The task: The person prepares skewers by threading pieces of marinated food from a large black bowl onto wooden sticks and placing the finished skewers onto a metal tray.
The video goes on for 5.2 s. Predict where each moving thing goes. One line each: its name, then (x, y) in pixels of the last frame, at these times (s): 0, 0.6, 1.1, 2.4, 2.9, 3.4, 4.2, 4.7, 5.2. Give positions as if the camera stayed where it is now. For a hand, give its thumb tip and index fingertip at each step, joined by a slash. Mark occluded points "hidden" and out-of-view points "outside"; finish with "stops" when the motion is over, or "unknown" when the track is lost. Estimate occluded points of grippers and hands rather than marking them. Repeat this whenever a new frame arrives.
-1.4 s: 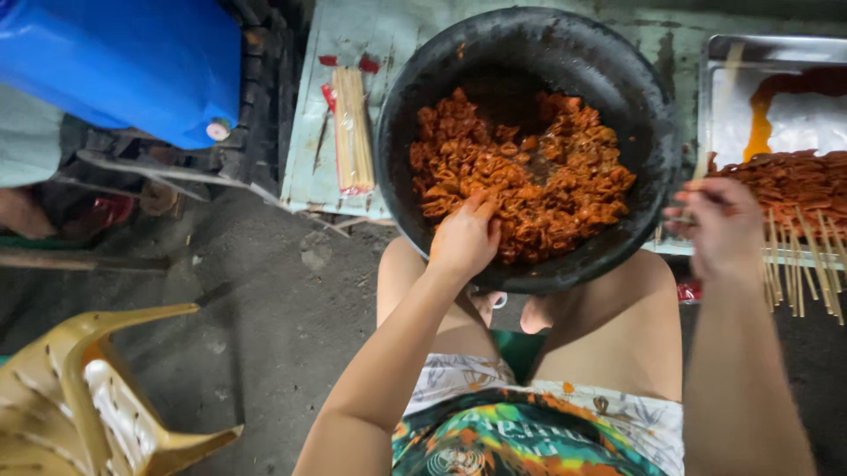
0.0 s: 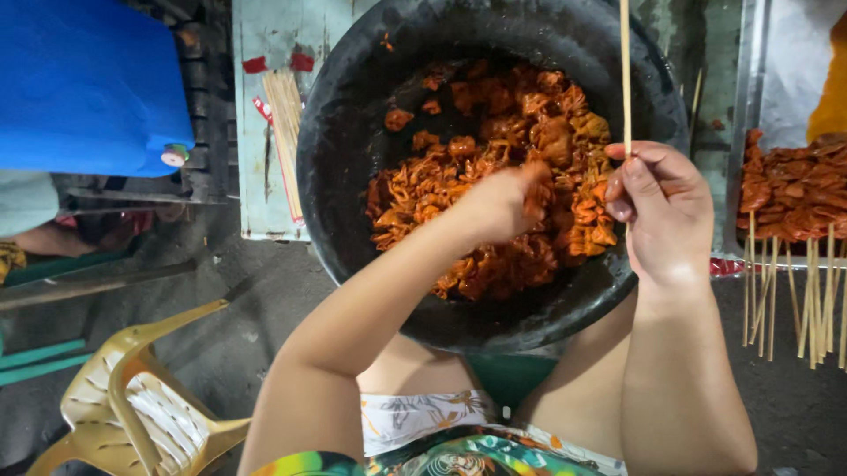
wooden skewer: (627, 116) (621, 113) (615, 116) (558, 127) (521, 162) (514, 168) (508, 177) (502, 171) (493, 175)
orange marinated meat piece: hidden hidden hidden (456, 143) (433, 127) (425, 120) (433, 133) (440, 137) (442, 136)
left hand: (534, 216)/(543, 174) (436, 110)/(432, 89) (467, 147)/(470, 142) (452, 156)/(452, 147) (430, 130)/(439, 112) (422, 122)/(435, 116) (430, 130)/(433, 122) (421, 125)/(433, 116) (428, 132)/(439, 118)
right hand: (637, 163)/(628, 156) (628, 162)/(616, 154) (622, 162)/(615, 154) (589, 177)/(578, 168) (573, 201)/(563, 182) (570, 203)/(563, 186) (571, 207)/(563, 188) (558, 202)/(552, 186) (540, 209)/(537, 192)

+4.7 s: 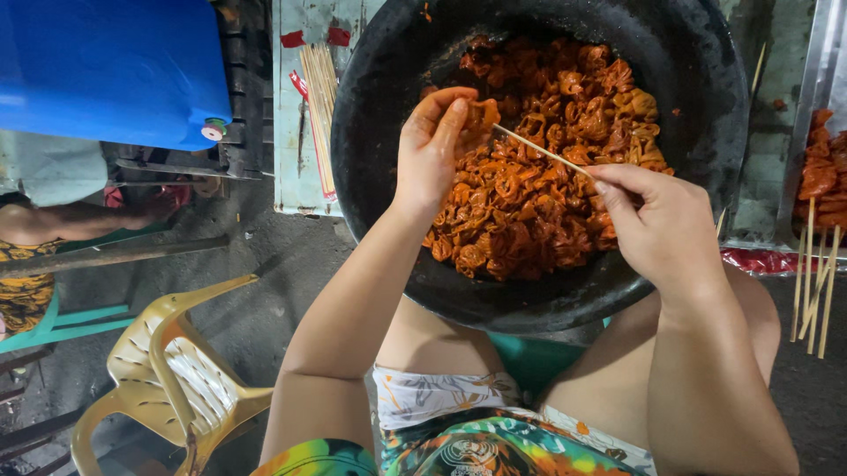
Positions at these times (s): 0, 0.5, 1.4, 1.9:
wooden skewer: (543, 151) (532, 155) (605, 105) (574, 132)
orange marinated meat piece: (479, 116) (481, 115) (616, 115) (583, 136)
orange marinated meat piece: hidden hidden (529, 127) (484, 88)
left hand: (460, 103)/(473, 94) (467, 111)/(479, 96) (512, 149)/(524, 139) (465, 93)/(473, 83)
right hand: (602, 184)/(596, 167) (582, 191)/(579, 174) (654, 156)/(656, 142) (625, 170)/(624, 153)

